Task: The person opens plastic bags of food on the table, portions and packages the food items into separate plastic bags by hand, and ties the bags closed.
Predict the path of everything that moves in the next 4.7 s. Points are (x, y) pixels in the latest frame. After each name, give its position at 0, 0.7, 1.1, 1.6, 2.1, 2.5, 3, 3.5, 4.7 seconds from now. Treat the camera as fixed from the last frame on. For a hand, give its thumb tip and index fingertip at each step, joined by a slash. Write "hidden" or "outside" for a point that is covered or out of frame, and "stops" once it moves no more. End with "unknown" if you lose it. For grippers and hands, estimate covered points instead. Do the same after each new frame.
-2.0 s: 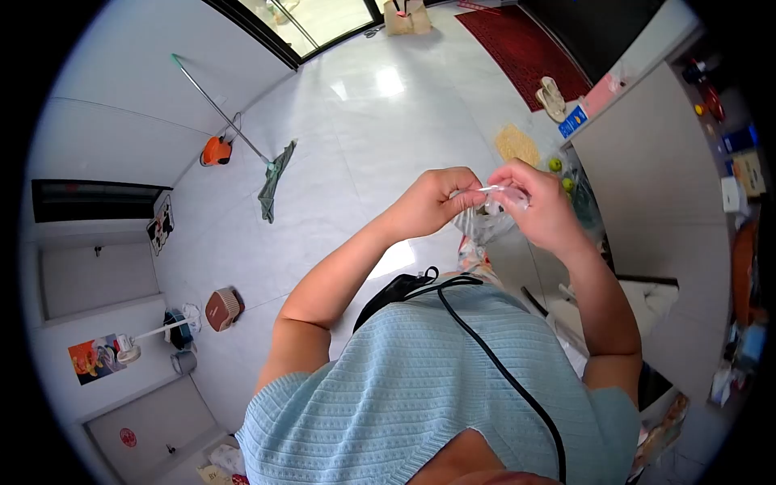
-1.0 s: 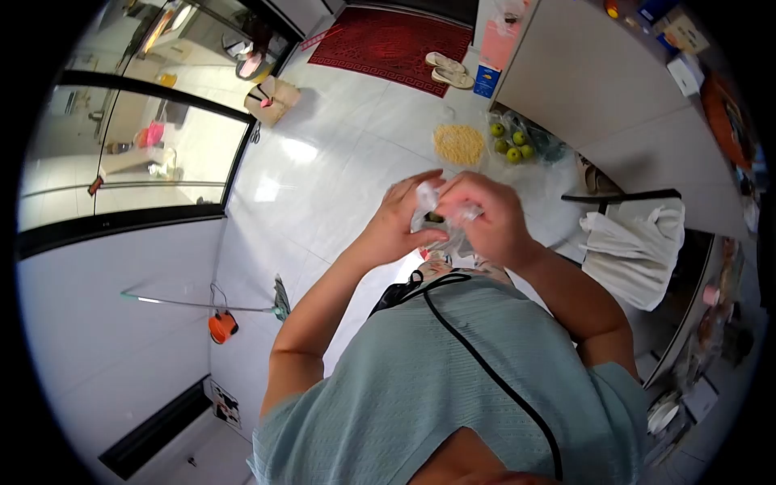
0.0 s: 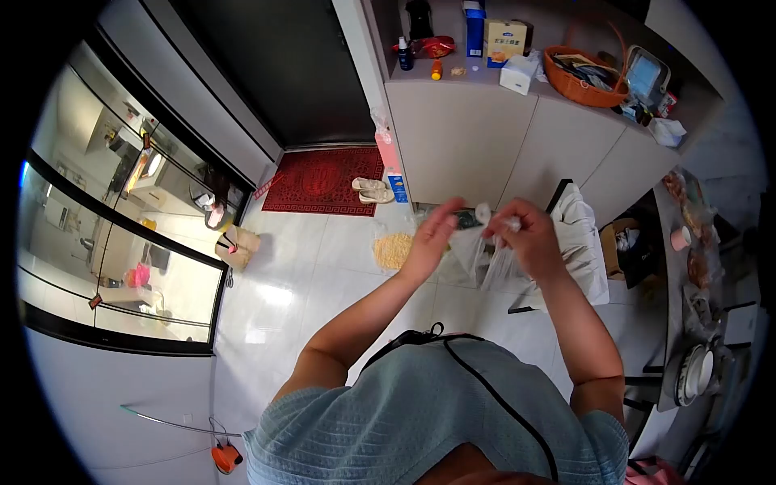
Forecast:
clear bag of dark green food: (475, 249) (513, 274) (543, 314) (587, 389) (654, 304) (678, 218) (670, 207) stops
large open bag of fried pieces: hidden (702, 269) (702, 269) (702, 269) (702, 269) (702, 269) (702, 269) (707, 277) (722, 264)
left hand: (449, 218)/(450, 197) (501, 202)/(500, 200) (581, 291)/(590, 285) (631, 387)/(627, 389) (700, 288)/(698, 294) (713, 203)/(711, 207) (694, 197)/(694, 195) (725, 265)/(726, 257) (734, 232)/(736, 234)
right hand: (497, 220)/(500, 220) (610, 317)/(614, 320) (606, 343)/(605, 345) (642, 398)/(645, 393) (648, 422)/(647, 419) (643, 406)/(640, 405) (646, 394)/(643, 394) (685, 426)/(682, 427) (745, 273)/(745, 271)

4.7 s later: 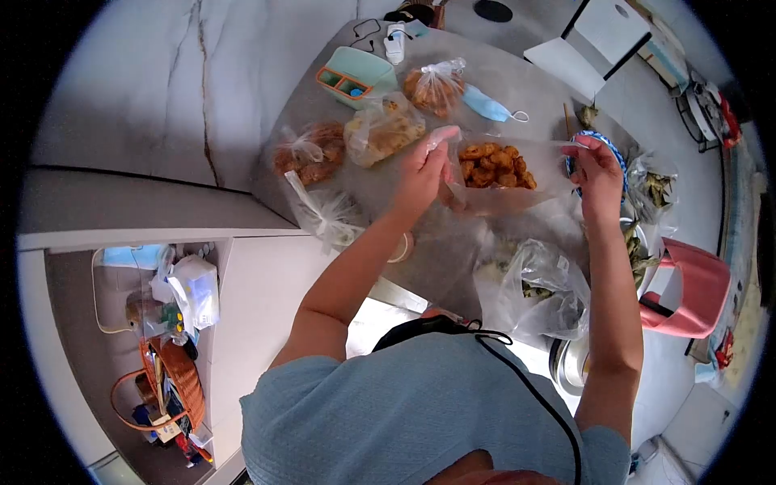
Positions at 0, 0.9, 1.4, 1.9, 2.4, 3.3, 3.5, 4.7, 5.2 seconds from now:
large open bag of fried pieces: (500, 172) (497, 187) (492, 195) (491, 194) (489, 182) (489, 182) (489, 182) (491, 193) (492, 208)
knotted bag of golden fried balls: (434, 87) (434, 87) (434, 87) (434, 87) (440, 86) (448, 79) (439, 99) (454, 121) (454, 121)
left hand: (445, 146)/(457, 131) (469, 171)/(471, 149) (472, 205)/(484, 186) (465, 212)/(472, 201) (435, 83)/(422, 72) (407, 54)/(424, 51) (403, 62)/(434, 64) (447, 185)/(447, 171) (452, 200)/(444, 186)
right hand: (581, 147)/(576, 140) (547, 208)/(541, 189) (545, 229)/(542, 206) (537, 233)/(537, 207) (543, 258)/(544, 231) (545, 263)/(540, 241) (540, 270)/(538, 248) (548, 196)/(548, 192) (553, 213)/(550, 212)

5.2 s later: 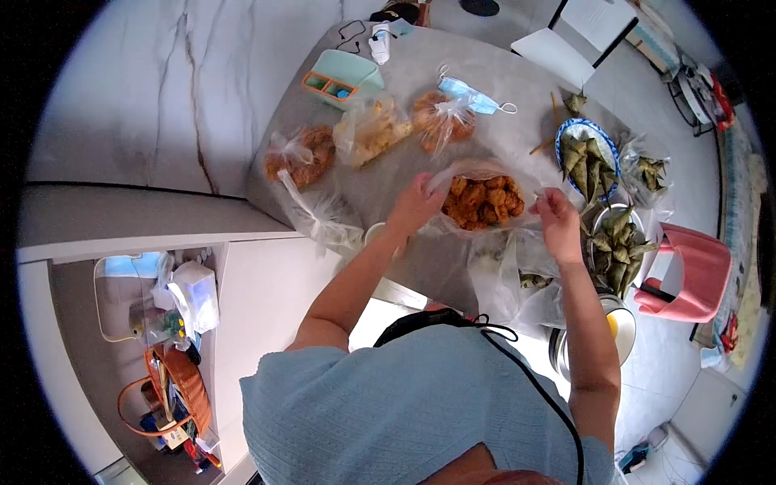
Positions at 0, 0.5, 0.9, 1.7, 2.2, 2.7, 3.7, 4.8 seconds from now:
thin clear plastic bag: hidden hidden (388, 337) (392, 333) (393, 339) (428, 359) (467, 346) (449, 272)
left hand: (440, 193)/(432, 180) (349, 275)/(349, 268) (368, 367)/(369, 362) (373, 336)/(360, 341) (385, 346)/(386, 344) (436, 396)/(432, 390) (429, 356)/(424, 358) (404, 247)/(373, 222)
right hand: (541, 201)/(538, 200) (579, 277)/(579, 253) (586, 390)/(585, 371) (445, 375)/(439, 369) (441, 379)/(440, 369) (436, 391)/(439, 389) (533, 366)/(516, 367) (476, 293)/(476, 277)

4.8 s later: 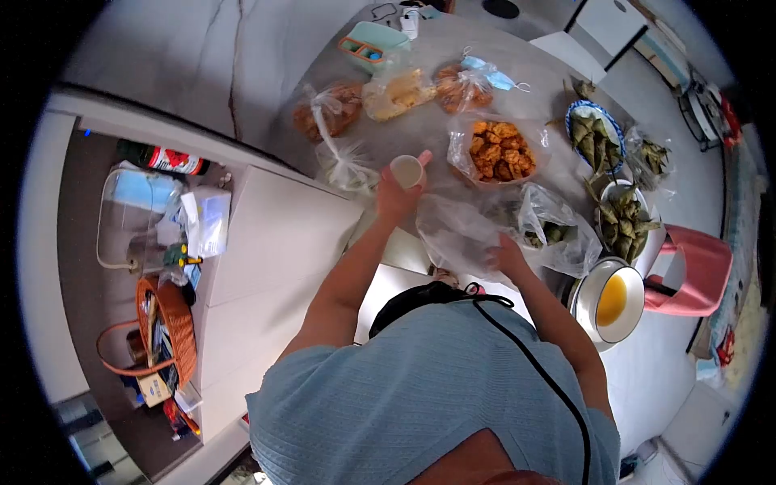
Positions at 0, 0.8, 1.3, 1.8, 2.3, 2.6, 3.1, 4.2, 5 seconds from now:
thin clear plastic bag: (461, 235) (438, 189) (450, 217) (450, 217) (450, 217) (450, 217) (450, 217) (450, 217) (453, 201)
pink mug: (407, 173) (401, 137) stops
large handful of fried pieces: hidden hidden hidden hidden (495, 162) (499, 151) (503, 152) (452, 207) (457, 200)
left hand: (423, 188)/(396, 164) (482, 196)/(492, 183) (468, 169)/(482, 147) (485, 166)/(495, 137) (482, 171)/(496, 144) (492, 155)/(501, 134) (504, 141)/(505, 133) (448, 195)/(448, 190) (416, 205)/(412, 208)
right hand: (488, 251)/(489, 235) (493, 207)/(497, 195) (527, 162)/(537, 147) (510, 171)/(518, 141) (505, 177)/(508, 152) (505, 160)/(510, 144) (516, 132)/(509, 136) (455, 191)/(455, 188) (480, 206)/(476, 183)

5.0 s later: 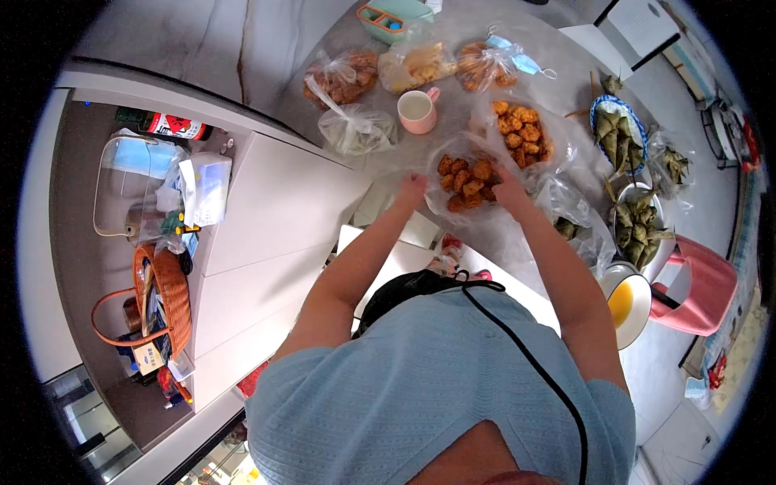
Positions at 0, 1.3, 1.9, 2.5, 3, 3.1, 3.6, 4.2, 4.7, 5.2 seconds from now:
large handful of fried pieces: (467, 182) (467, 182) (471, 186) (465, 175) (469, 178) (471, 175) (478, 172) (489, 164) stops
left hand: (427, 183)/(422, 185) (457, 178)/(461, 160) (478, 181)/(490, 180) (458, 210)/(469, 201) (424, 175)/(419, 170) (426, 167)/(425, 163) (408, 154)/(412, 145) (460, 129)/(458, 108) (488, 171)/(489, 166) (526, 154)/(527, 153)
right hand: (494, 191)/(492, 166) (510, 213)/(507, 186) (506, 230)/(500, 209) (502, 238)/(497, 219) (513, 195)/(518, 169) (513, 184)/(519, 165) (545, 186)/(536, 175) (516, 207)/(515, 203) (558, 178)/(564, 162) (569, 190)/(572, 172)

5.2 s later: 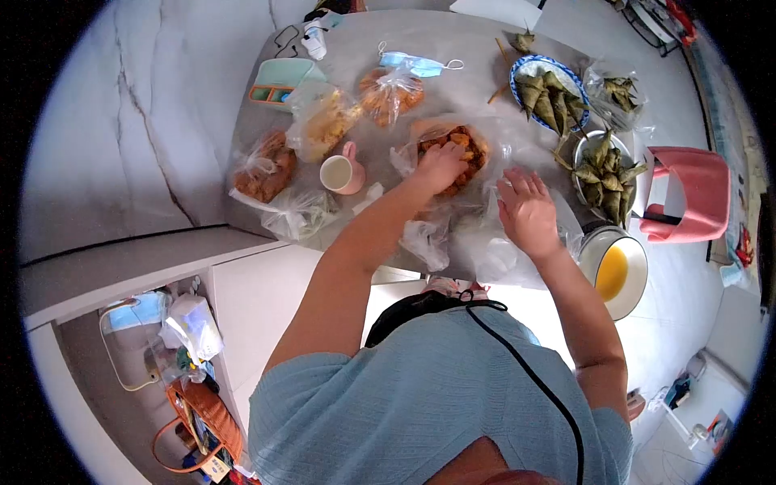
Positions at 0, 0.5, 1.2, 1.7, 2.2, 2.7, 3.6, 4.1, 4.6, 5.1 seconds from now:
thin clear plastic bag: (420, 233) (420, 233) (420, 233) (420, 233) (420, 233) (420, 233) (414, 240) (408, 253) (419, 252) (433, 258)
small handful of fried pieces: hidden hidden (490, 175) (480, 166) (469, 157) (411, 177) (407, 226) hidden hidden hidden
left hand: (458, 171)/(460, 168) (468, 167)/(470, 161) (491, 177)/(490, 168) (492, 172)/(491, 171) (471, 170)/(480, 154) (390, 177)/(408, 162) (413, 231)/(405, 218) (338, 278)/(339, 271) (387, 280)/(368, 258) (414, 273)/(417, 255)
right hand: (508, 203)/(504, 183) (501, 186)/(504, 161) (519, 187)/(522, 169) (516, 189)/(518, 175) (513, 189)/(518, 175) (448, 242)/(464, 210) (459, 257)/(447, 250) (478, 253)/(469, 249) (447, 260)/(441, 224) (412, 270)/(413, 267)

